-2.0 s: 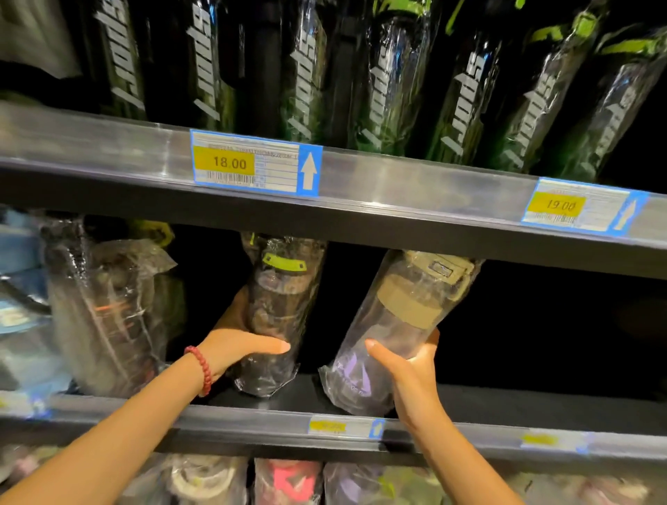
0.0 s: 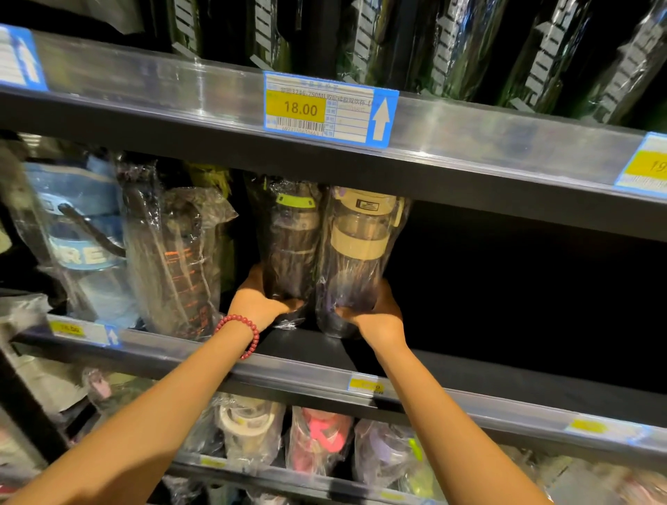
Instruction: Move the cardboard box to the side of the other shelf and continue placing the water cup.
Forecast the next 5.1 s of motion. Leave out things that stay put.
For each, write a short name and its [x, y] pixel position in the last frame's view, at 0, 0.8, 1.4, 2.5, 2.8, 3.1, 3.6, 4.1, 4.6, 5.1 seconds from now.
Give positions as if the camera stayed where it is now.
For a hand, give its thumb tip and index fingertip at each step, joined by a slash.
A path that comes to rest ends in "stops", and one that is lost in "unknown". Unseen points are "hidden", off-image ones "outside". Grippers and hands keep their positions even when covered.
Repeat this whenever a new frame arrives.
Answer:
left hand: [268, 312]/[259, 319] [302, 302]/[283, 293] [221, 467]/[195, 419] outside outside outside outside outside outside unknown
right hand: [331, 308]/[361, 279] [350, 315]/[383, 292] [278, 463]/[294, 414] outside outside outside outside outside outside outside

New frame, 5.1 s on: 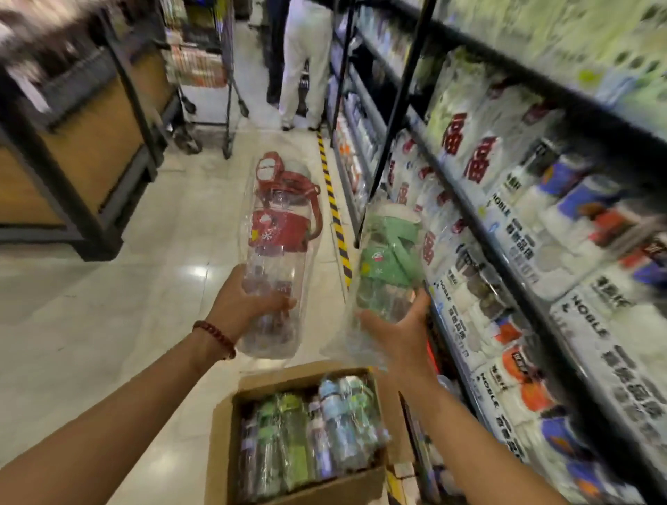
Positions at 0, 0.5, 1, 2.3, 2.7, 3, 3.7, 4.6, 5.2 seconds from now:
clear bottle with red lid and band: [279, 255] [446, 119] hidden hidden hidden hidden hidden hidden hidden
mint green bottle with large handle: [386, 276] outside hidden hidden hidden hidden hidden hidden hidden
left hand: [300, 303]/[279, 278] [467, 254]/[428, 164] unknown
right hand: [353, 312]/[409, 277] [608, 260]/outside unknown

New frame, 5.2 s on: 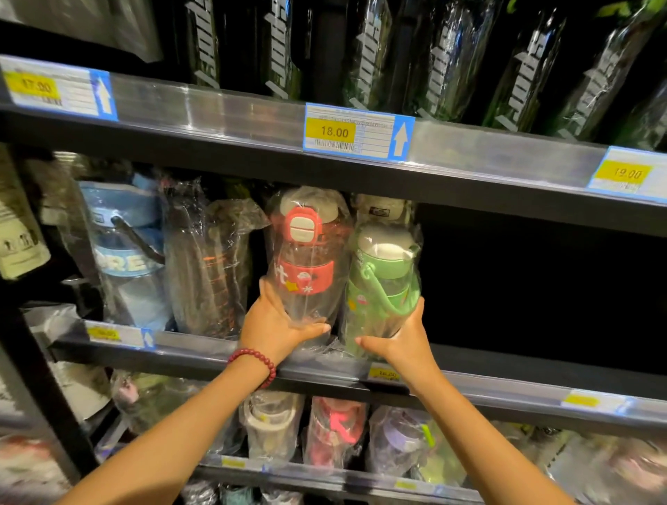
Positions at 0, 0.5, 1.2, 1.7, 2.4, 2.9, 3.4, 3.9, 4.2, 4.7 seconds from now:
clear bottle with red lid and band: [305, 273] [308, 274] [306, 270] [303, 270] [300, 302] stops
left hand: [330, 322]/[263, 271] [316, 330]/[283, 278] [326, 329]/[284, 290] [324, 324]/[276, 290] [270, 433]/[212, 402] outside outside outside outside outside
right hand: [355, 337]/[394, 291] [354, 335]/[396, 291] [349, 339]/[377, 289] [343, 336]/[381, 288] [350, 445]/[357, 398] outside outside outside outside outside

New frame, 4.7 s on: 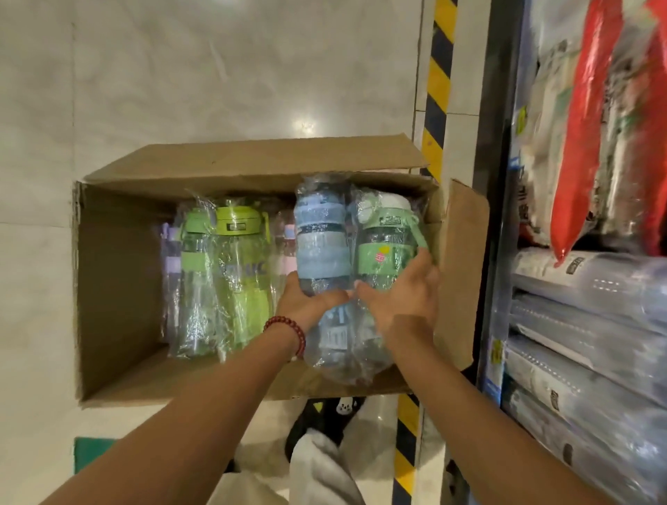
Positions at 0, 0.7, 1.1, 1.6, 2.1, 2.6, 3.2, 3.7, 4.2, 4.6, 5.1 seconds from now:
tall light blue bottle: [325, 276] [289, 303] [119, 331] hidden hidden hidden hidden hidden hidden hidden hidden
green bottle with white flip cap: [382, 273] [373, 304] [397, 350] hidden hidden hidden hidden hidden hidden hidden hidden
left hand: [354, 290]/[315, 274] [320, 313]/[267, 282] [166, 471]/[175, 268] unknown
right hand: [355, 280]/[420, 245] [337, 312]/[386, 298] [334, 403]/[428, 296] unknown

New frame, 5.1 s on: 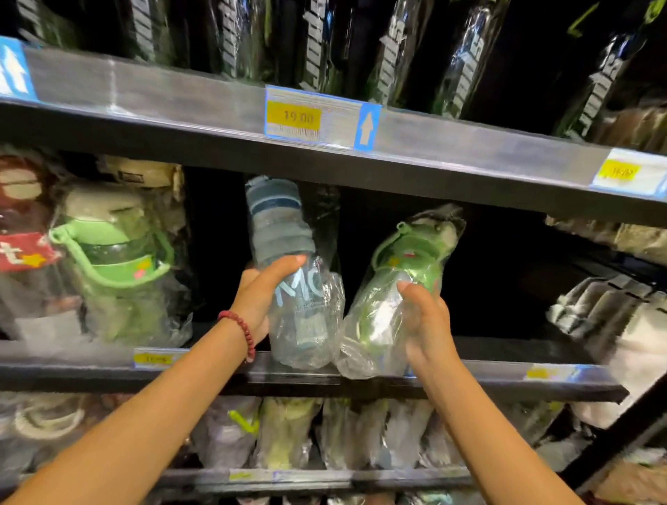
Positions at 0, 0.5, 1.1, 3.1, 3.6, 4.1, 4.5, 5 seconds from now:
tall light blue bottle: [291, 271] [284, 254] [281, 265] [248, 254] [244, 254] [231, 249] stops
green bottle with white flip cap: [399, 292] [428, 267] [361, 274] [308, 261] [302, 262] [288, 257] stops
left hand: [303, 262]/[303, 268] [317, 253]/[293, 245] [304, 299]/[294, 277] [283, 277]/[233, 301] [277, 286]/[246, 281] [255, 282]/[217, 252] [256, 282]/[215, 255] [255, 293]/[200, 263]
right hand: [394, 284]/[400, 278] [402, 276]/[427, 269] [336, 300]/[367, 275] [288, 301]/[308, 295] [280, 304]/[297, 293] [309, 286]/[280, 288] [312, 289]/[280, 290] [304, 305]/[331, 282]

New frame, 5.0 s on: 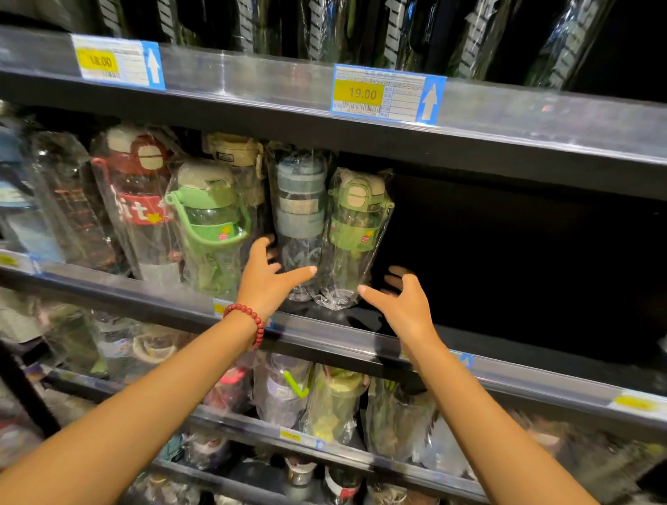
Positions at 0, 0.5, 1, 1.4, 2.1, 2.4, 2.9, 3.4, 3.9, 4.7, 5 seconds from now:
left hand: [314, 265]/[272, 235] [104, 418]/[88, 388] outside outside outside outside outside outside outside outside outside
right hand: [357, 283]/[388, 267] [118, 418]/[153, 372] outside outside outside outside outside outside outside outside outside

